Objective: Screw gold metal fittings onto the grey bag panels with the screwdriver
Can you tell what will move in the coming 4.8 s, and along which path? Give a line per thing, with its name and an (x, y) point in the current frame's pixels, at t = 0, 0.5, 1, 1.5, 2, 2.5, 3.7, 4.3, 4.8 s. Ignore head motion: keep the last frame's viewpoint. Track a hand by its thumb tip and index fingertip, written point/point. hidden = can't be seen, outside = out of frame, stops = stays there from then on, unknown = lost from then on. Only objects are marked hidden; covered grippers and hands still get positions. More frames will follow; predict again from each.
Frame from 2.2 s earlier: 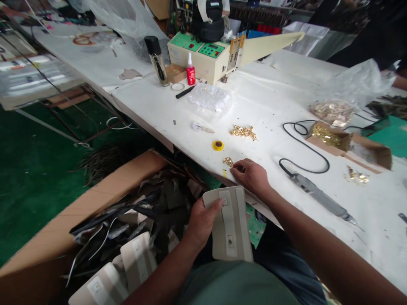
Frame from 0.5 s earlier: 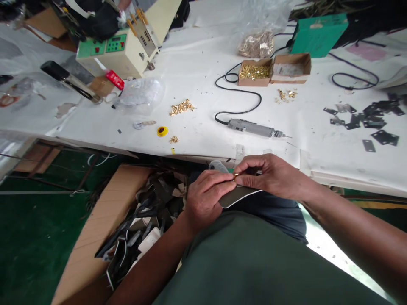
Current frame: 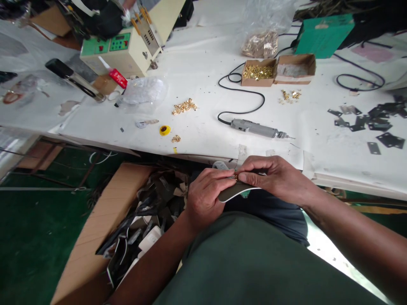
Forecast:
grey bag panel with wrapped handle: (235, 189) (226, 181) (221, 179) (223, 179) (221, 180) (221, 177) stops
left hand: (234, 188)/(240, 184) (230, 165)/(230, 159) (230, 153)/(229, 148) (227, 153)/(225, 133) (227, 152)/(230, 147) stops
right hand: (241, 181)/(238, 180) (234, 162)/(237, 168) (234, 149)/(239, 154) (232, 148)/(237, 154) (234, 146)/(237, 140) (332, 120)/(329, 123) (295, 99)/(296, 104) (295, 98)/(294, 102) (297, 96)/(296, 101)

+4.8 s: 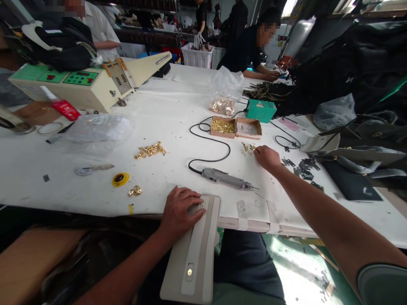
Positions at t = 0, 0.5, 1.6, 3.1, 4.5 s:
grey electric screwdriver: (226, 179) (226, 179) (226, 179) (221, 174) (210, 181)

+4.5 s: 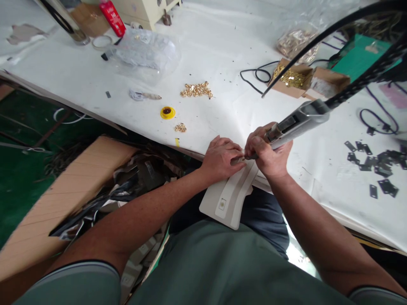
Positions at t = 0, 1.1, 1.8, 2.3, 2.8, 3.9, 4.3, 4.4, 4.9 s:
grey bag panel with wrapped handle: (228, 190) (228, 188) (235, 192) (255, 192) (263, 178) (259, 194) (263, 202) (262, 198) (269, 180)
grey electric screwdriver: (289, 127) (277, 122) (290, 144) stops
small gold metal fitting: hidden hidden hidden (265, 172) (271, 168) (265, 172) (271, 175) (270, 173) (267, 207)
left hand: (245, 165)/(244, 158) (242, 163)/(242, 159) (246, 178)/(243, 164) (249, 178)/(250, 168) (263, 183)/(263, 167) (264, 183)/(263, 174) (261, 180)/(263, 172) (260, 179)/(262, 170) (267, 181)/(269, 171)
right hand: (251, 137)/(256, 145) (266, 133)/(273, 130) (262, 170)/(266, 155) (294, 175)/(286, 165) (269, 174)/(272, 173) (268, 177)/(268, 177) (281, 170)/(274, 161) (290, 165)/(283, 157) (296, 166)/(274, 169)

